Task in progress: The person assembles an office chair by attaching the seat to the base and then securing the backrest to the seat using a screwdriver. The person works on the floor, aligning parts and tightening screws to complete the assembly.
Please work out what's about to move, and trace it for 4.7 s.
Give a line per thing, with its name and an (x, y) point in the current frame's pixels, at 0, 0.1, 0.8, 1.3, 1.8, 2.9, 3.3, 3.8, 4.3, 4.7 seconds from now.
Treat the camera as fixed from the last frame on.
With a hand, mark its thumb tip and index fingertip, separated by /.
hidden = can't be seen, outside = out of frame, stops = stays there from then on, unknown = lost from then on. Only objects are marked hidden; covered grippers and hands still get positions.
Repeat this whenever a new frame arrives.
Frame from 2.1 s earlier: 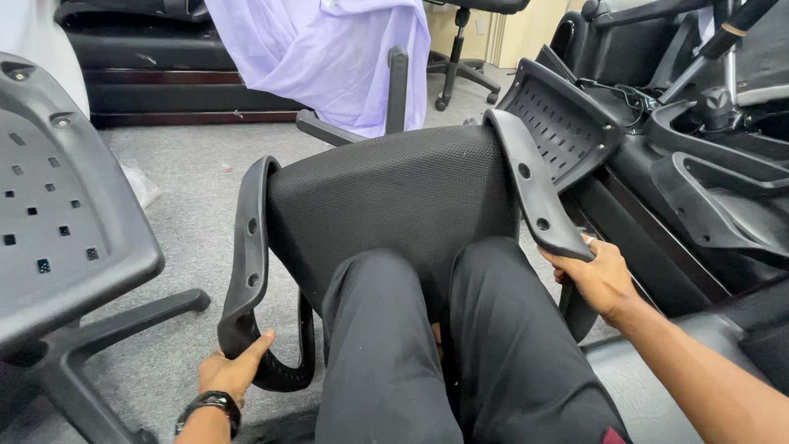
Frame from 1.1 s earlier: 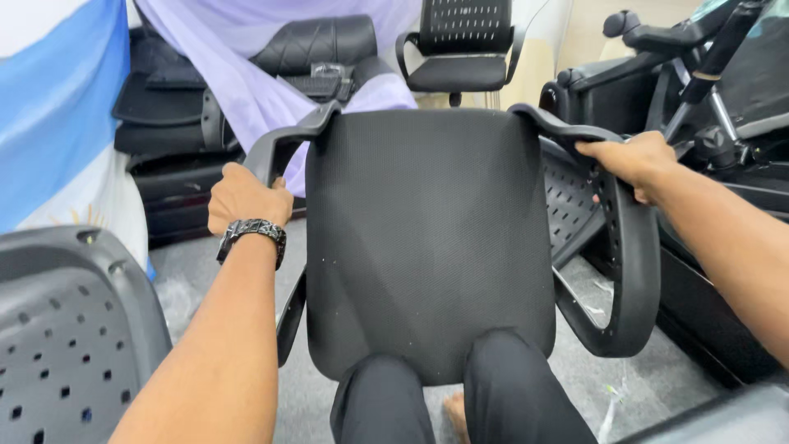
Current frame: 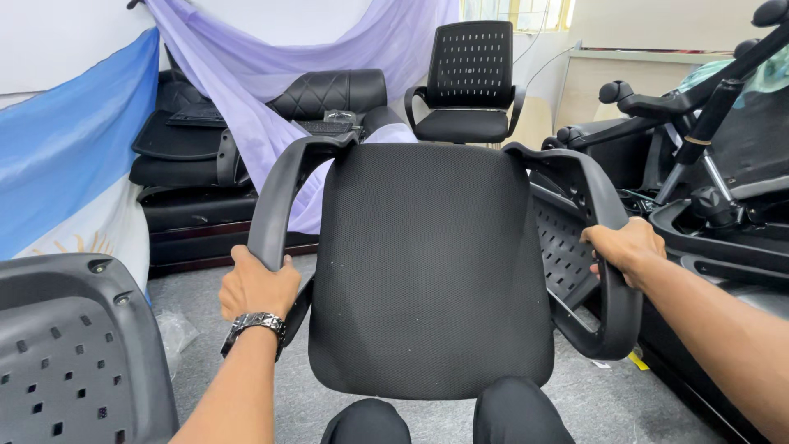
black office chair seat with armrests and wheeled base: (429, 268) (428, 268) (430, 264) (432, 263) (436, 282) (392, 264) (390, 281) (400, 287) (411, 286) (421, 285)
left hand: (287, 262)/(253, 264) (282, 265)/(248, 264) (285, 231)/(253, 224) (285, 235)/(252, 225) (296, 236)/(262, 234) (312, 321)/(291, 335) (343, 309)/(309, 325) (325, 338)/(260, 301) (321, 332)/(274, 294) (325, 339)/(286, 319)
right hand: (583, 239)/(603, 250) (578, 234)/(615, 226) (580, 225)/(603, 232) (581, 226)/(595, 222) (572, 215)/(591, 219) (513, 241)/(501, 295) (508, 273)/(514, 302) (531, 296)/(589, 289) (546, 328)/(561, 308) (554, 341)/(559, 329)

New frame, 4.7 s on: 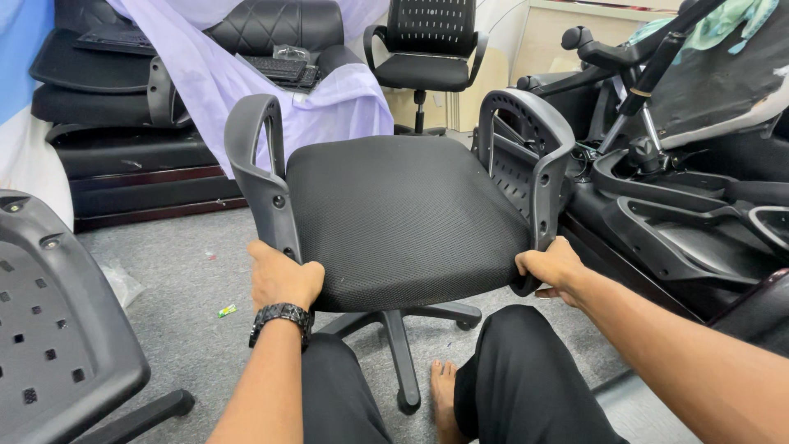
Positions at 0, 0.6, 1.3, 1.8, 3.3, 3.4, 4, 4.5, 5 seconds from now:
black office chair seat with armrests and wheeled base: (401, 218) (399, 234) (402, 250) (404, 266) (415, 266) (416, 265) (418, 266) (413, 266) (387, 285)
black perforated chair backrest: (34, 321) (34, 321) (34, 321) (34, 321) (34, 321) (34, 321) (59, 302) (13, 316) outside
left hand: (305, 271)/(261, 252) (286, 296)/(246, 282) (281, 311)/(233, 295) (264, 325)/(210, 313) (298, 324)/(223, 306) (267, 336)/(198, 322) (130, 356)/(77, 371) (115, 371)/(39, 381) outside
right hand: (523, 270)/(527, 260) (517, 279)/(542, 261) (521, 287)/(549, 277) (530, 295)/(553, 288) (442, 275)/(462, 259) (435, 272)/(454, 254) (433, 270)/(450, 251) (431, 270)/(447, 251) (365, 284)/(384, 255)

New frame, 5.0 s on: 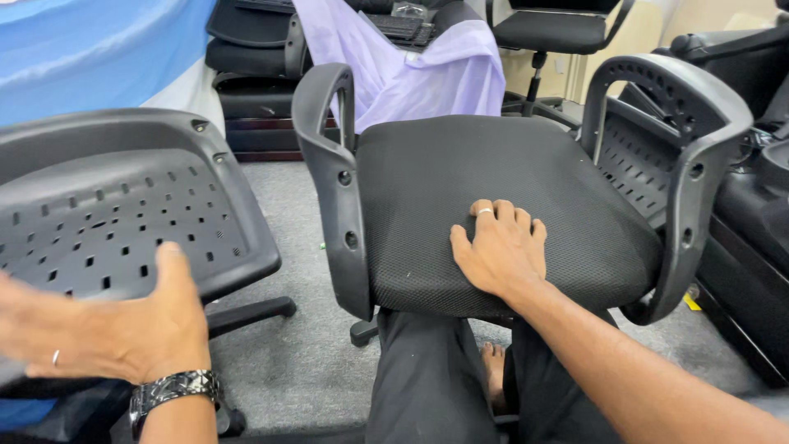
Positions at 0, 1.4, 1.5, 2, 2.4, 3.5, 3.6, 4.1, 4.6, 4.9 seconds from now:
black office chair seat with armrests and wheeled base: (493, 210) (490, 221) (539, 234) stops
black perforated chair backrest: (111, 228) outside outside outside outside (500, 7) (506, 5) outside outside outside
left hand: (161, 265)/(8, 275) outside outside outside outside (454, 177)/(438, 210) (454, 182)/(449, 217) (454, 176)/(452, 184) (441, 170)/(435, 180) (427, 177)/(420, 187)
right hand: (458, 230)/(480, 209) (451, 236)/(466, 220) (462, 209)/(469, 206) (547, 136)/(539, 150) (569, 121)/(601, 146) (568, 136)/(556, 138) (567, 137)/(554, 138) (575, 132)/(552, 137) (571, 154)/(543, 152) (557, 167)/(526, 162)

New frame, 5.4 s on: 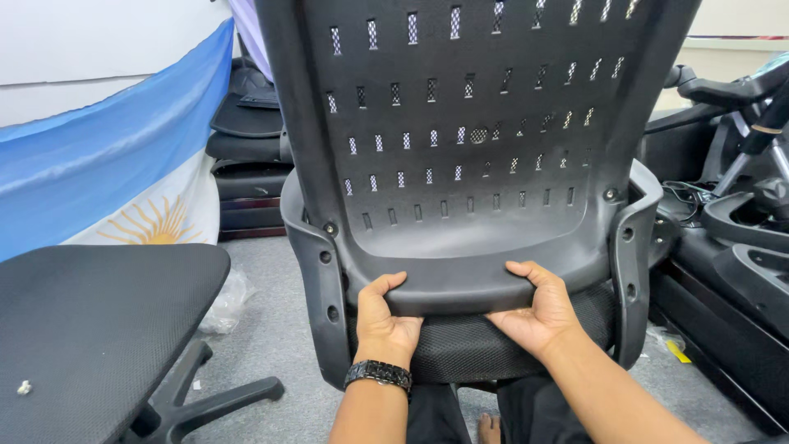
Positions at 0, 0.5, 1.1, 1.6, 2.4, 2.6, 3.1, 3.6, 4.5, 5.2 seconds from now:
black office chair seat with armrests and wheeled base: (471, 328) (471, 328) (471, 328) (471, 328) (471, 328) (475, 346) (476, 353) (479, 365) (482, 359) (477, 354)
black perforated chair backrest: (471, 117) (476, 136) (469, 140) (476, 145) (481, 146) (480, 150) (479, 152) (481, 154) (489, 156) (481, 150)
left hand: (401, 275)/(401, 265) (400, 296)/(401, 283) (399, 302)/(396, 288) (377, 280)/(387, 288) (360, 320)/(368, 359) (303, 237)/(301, 260) (307, 233)/(326, 258) (304, 228)/(322, 270) (311, 217)/(322, 268) (296, 235)/(320, 267)
right hand: (509, 266)/(491, 264) (506, 293)/(493, 297) (613, 139)/(658, 130) (624, 81)/(613, 103) (663, 60)/(634, 75) (660, 63)/(634, 78) (719, 85)/(632, 113) (673, 184)/(610, 206) (703, 191)/(624, 214) (693, 186)/(620, 208)

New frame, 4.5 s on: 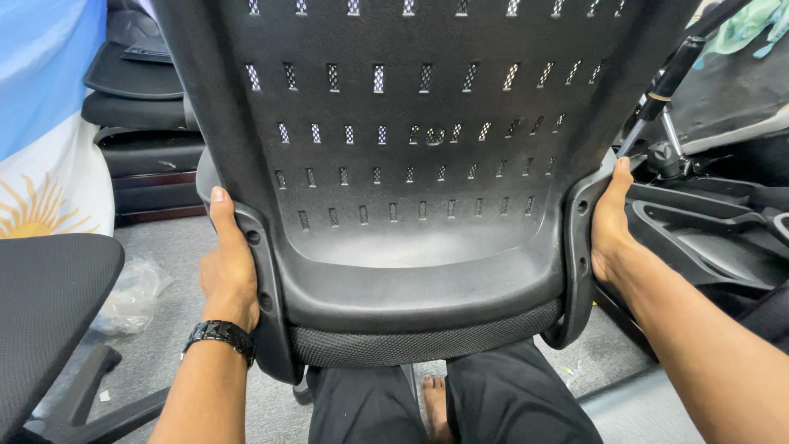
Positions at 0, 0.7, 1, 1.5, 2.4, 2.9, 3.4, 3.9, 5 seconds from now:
black office chair seat with armrests and wheeled base: (425, 343) (419, 337) (421, 337) (416, 333) (419, 331) (417, 321) (417, 319) (411, 312) (411, 312)
black perforated chair backrest: (429, 120) (420, 112) (423, 110) (416, 109) (420, 101) (418, 99) (415, 97) stops
left hand: (219, 192)/(242, 250) (200, 214)/(239, 250) (195, 214)/(233, 252) (196, 217)/(231, 261) (450, 284)/(462, 321) (417, 270)/(437, 309) (436, 267)/(431, 302) (439, 272)/(445, 306) (274, 132)/(252, 122)
right hand: (630, 159)/(557, 181) (623, 153)/(554, 175) (617, 160)/(553, 184) (550, 193)/(536, 215) (564, 188)/(541, 216) (560, 188)/(540, 212) (558, 189)/(541, 214) (558, 200)/(526, 208) (559, 197)/(526, 211)

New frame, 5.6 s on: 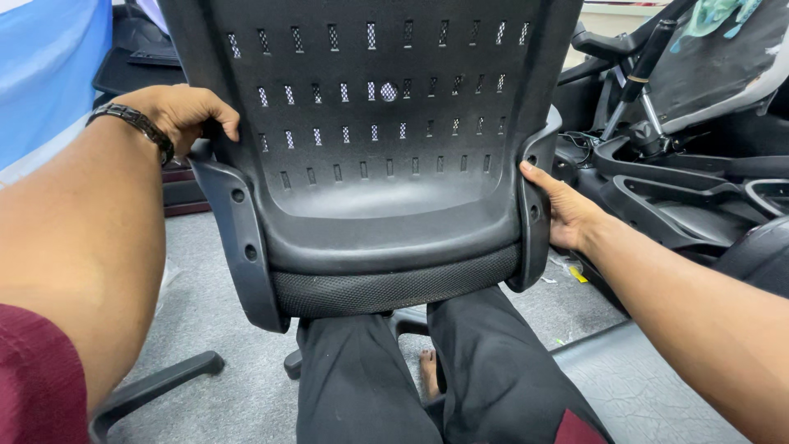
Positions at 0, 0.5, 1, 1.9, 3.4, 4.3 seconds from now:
small metal screw: hidden hidden hidden outside (573, 201) (530, 167)
left hand: (237, 131)/(235, 125) (241, 132)/(251, 110) (231, 130)/(249, 108) (238, 121)/(241, 111) (227, 125)/(217, 123) (231, 141)/(247, 115)
right hand: (524, 165)/(504, 181) (524, 166)/(506, 178) (544, 187)/(535, 204) outside (568, 203)/(578, 195) (532, 176)/(535, 169)

